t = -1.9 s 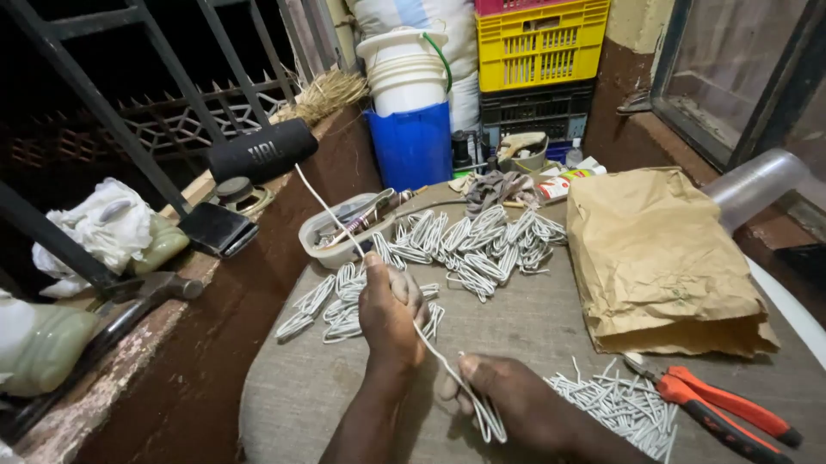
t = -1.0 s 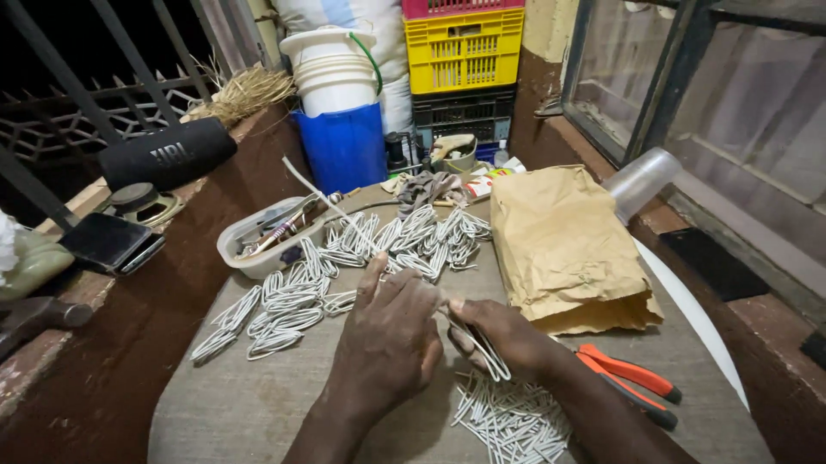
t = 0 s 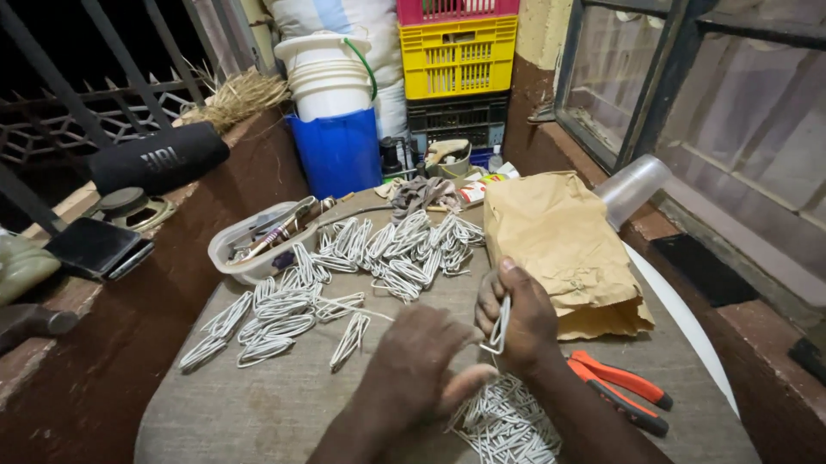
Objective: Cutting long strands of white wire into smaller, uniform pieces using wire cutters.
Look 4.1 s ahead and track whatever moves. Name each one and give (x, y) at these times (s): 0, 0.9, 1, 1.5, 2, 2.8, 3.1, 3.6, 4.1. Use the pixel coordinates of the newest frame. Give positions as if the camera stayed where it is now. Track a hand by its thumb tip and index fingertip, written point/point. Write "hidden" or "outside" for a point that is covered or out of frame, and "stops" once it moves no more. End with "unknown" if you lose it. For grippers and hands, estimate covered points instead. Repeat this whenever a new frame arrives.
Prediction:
long white wire with coiled end: (490, 345) (474, 310) (464, 309) (447, 311) (448, 306) (421, 239) (369, 344) (413, 352) (398, 361)
left hand: (494, 374)/(469, 345) (457, 323)/(417, 340) (449, 324)/(420, 327) (437, 319)/(422, 311) (428, 314)/(433, 288) (327, 293)/(294, 264) (348, 270)/(376, 238) (390, 372)/(389, 390) (376, 393)/(370, 398)
right hand: (505, 260)/(499, 294) (534, 256)/(506, 289) (504, 261)/(488, 294) (468, 299)/(474, 333) (468, 321)/(447, 304) (488, 277)/(469, 288) (382, 389)/(382, 391) (436, 351)/(438, 356) (574, 326)/(560, 311)

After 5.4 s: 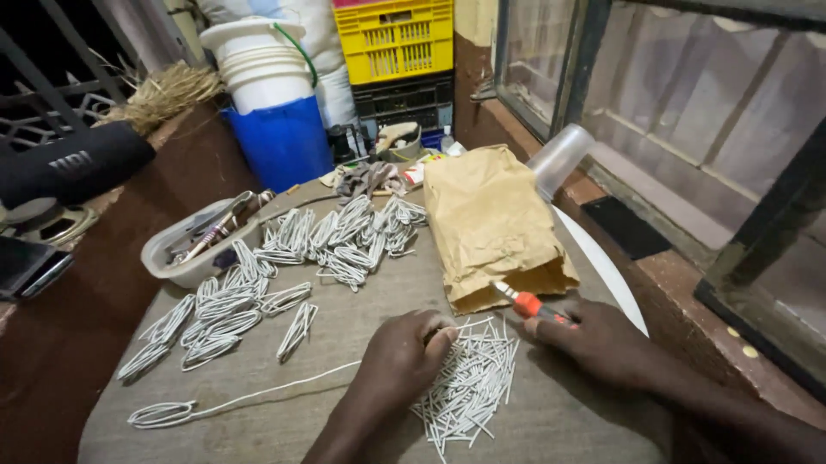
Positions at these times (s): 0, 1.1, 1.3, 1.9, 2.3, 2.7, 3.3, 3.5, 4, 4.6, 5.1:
long white wire with coiled end: (323, 375) (331, 383) (344, 396) (366, 413) (346, 421) (342, 402) (340, 398) (346, 401) (353, 409) (352, 402) (323, 390)
orange-handled wire cutters: (528, 304) (499, 337) (504, 336) (512, 339) (519, 335) (521, 333) (514, 343) (515, 336) stops
left hand: (454, 330)/(439, 353) (465, 322)/(461, 317) (468, 327)/(468, 313) (474, 335)/(463, 318) (467, 338)/(469, 317) (455, 347)/(464, 340) (456, 330)/(451, 346) (462, 330)/(460, 340) (473, 339)/(476, 314) (479, 338)/(483, 320) (454, 355)/(473, 318)
right hand: (529, 323)/(543, 339) (505, 368)/(483, 340) (502, 363)/(499, 361) (493, 365)/(491, 353) (500, 353)/(521, 369) (508, 358)/(515, 367) (510, 371)/(505, 360) (504, 361)/(509, 356) (502, 360)/(520, 362) (498, 360)/(518, 378) (503, 361)/(527, 384)

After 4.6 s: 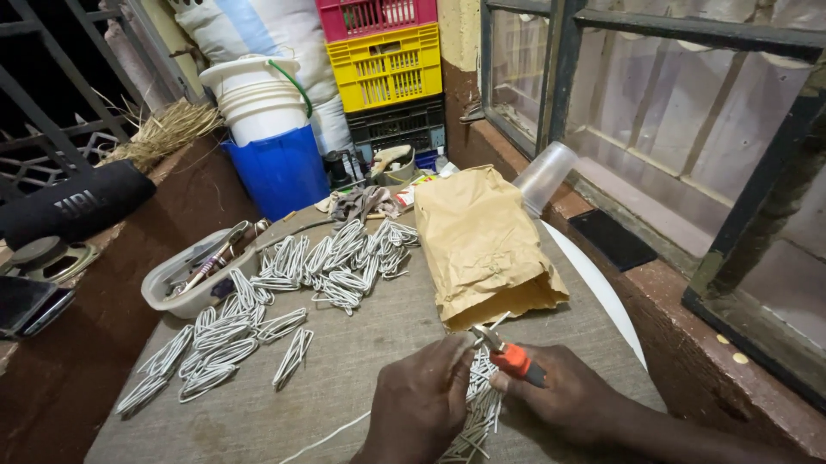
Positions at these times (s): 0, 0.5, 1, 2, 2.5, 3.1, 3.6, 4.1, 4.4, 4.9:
long white wire with coiled end: (346, 427) (318, 415) (333, 427) (359, 446) (334, 438) (319, 437) (343, 449) (364, 462) (465, 341) (339, 451)
orange-handled wire cutters: (512, 360) (510, 355) (514, 364) (512, 362) (522, 349) (516, 364) (513, 377) (514, 369) (500, 364) (515, 361)
left hand: (470, 357)/(473, 338) (447, 375)/(464, 336) (457, 350)/(451, 362) (474, 358)/(469, 364) (467, 358)/(462, 363) (450, 354)/(451, 357) (459, 356)/(451, 359) (474, 364)/(466, 369) (460, 360)/(462, 358) (463, 361)/(451, 374)
right hand: (492, 378)/(514, 395) (497, 379)/(522, 401) (507, 384)/(487, 366) (500, 380)/(506, 361) (492, 366)/(513, 387) (500, 388)/(534, 407) (499, 398)/(517, 409) (494, 385)/(497, 392) (485, 406)/(500, 345) (497, 384)/(509, 391)

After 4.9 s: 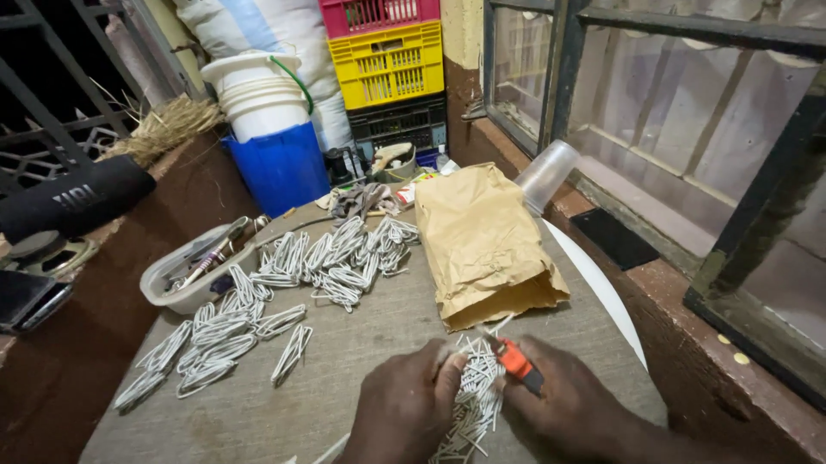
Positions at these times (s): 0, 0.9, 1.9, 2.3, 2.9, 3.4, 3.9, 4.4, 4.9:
long white wire with coiled end: (336, 447) (321, 437) (473, 353) (479, 354) (318, 430) (453, 345) (473, 356) (464, 356) (457, 362)
orange-handled wire cutters: (514, 360) (509, 371) (507, 367) (507, 370) (520, 360) (509, 379) (511, 369) (502, 365) (521, 346)
left hand: (462, 358)/(450, 371) (444, 356)/(458, 352) (469, 365)/(467, 385) (472, 365)/(473, 355) (456, 360)/(467, 372) (452, 363)/(443, 383) (465, 375)/(462, 386) (459, 367)/(461, 370) (456, 368)/(438, 384)
right hand: (495, 382)/(508, 389) (498, 393)/(504, 393) (484, 397)/(488, 364) (485, 396)/(490, 372) (503, 385)/(517, 421) (502, 406)/(497, 406) (495, 391)/(486, 352) (487, 403)/(477, 345) (505, 366)/(504, 362)

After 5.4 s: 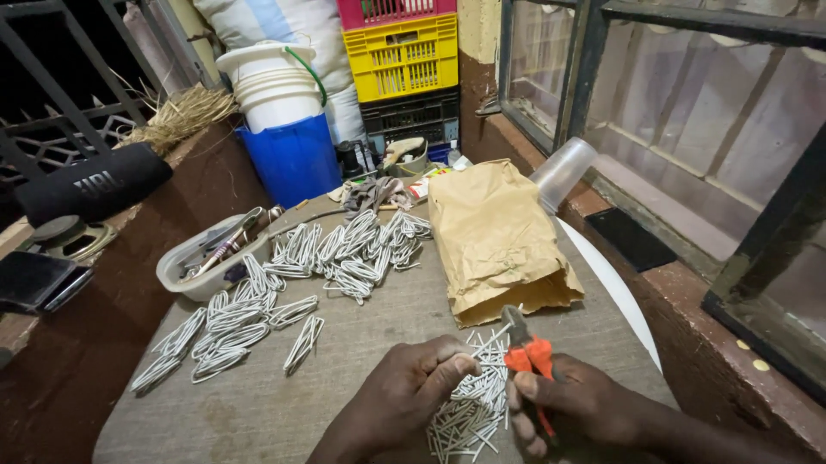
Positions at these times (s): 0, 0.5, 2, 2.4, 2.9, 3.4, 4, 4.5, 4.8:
long white wire with coiled end: (480, 351) (466, 340) (486, 357) (486, 356) (479, 365) (475, 350) (466, 338) (482, 357) (485, 362)
orange-handled wire cutters: (529, 357) (523, 371) (521, 372) (520, 372) (531, 348) (528, 352) (523, 375) stops
left hand: (471, 362)/(454, 390) (455, 355)/(473, 366) (485, 367)/(473, 396) (486, 368)/(480, 394) (481, 366)/(467, 404) (471, 368)/(450, 391) (454, 363)/(473, 381) (485, 371)/(483, 393) (487, 376)/(483, 398)
right hand: (516, 381)/(518, 414) (521, 400)/(520, 402) (503, 394)/(490, 375) (503, 396)/(488, 371) (508, 367)/(516, 361) (509, 374)/(540, 422) (521, 409)/(544, 425) (511, 403)/(495, 374) (502, 402)/(484, 383)

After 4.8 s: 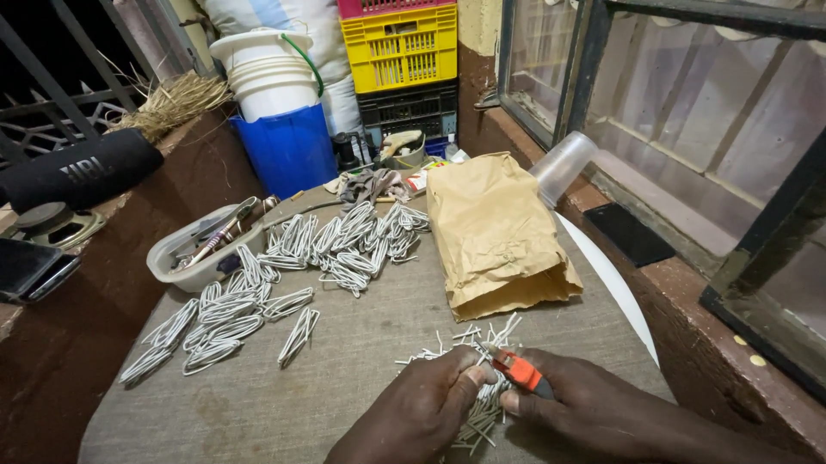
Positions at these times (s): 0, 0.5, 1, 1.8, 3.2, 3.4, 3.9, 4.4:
long white wire with coiled end: (484, 357) (483, 354) (474, 352) (451, 347) (473, 339) (475, 338) (477, 339) (485, 364)
orange-handled wire cutters: (521, 371) (522, 365) (515, 382) (515, 402) (522, 368) stops
left hand: (487, 372)/(482, 393) (485, 368)/(486, 388) (475, 365)/(475, 382) (463, 373)/(475, 342) (467, 365)/(485, 386) (471, 360)/(490, 384) (472, 366)/(491, 385) (485, 376)/(494, 400)
right hand: (500, 398)/(482, 378) (498, 385)/(511, 378) (505, 414)/(510, 439) (547, 456)/(495, 442) (505, 386)/(510, 374) (505, 387)/(499, 362) (509, 393)/(511, 364) (506, 389)/(509, 370)

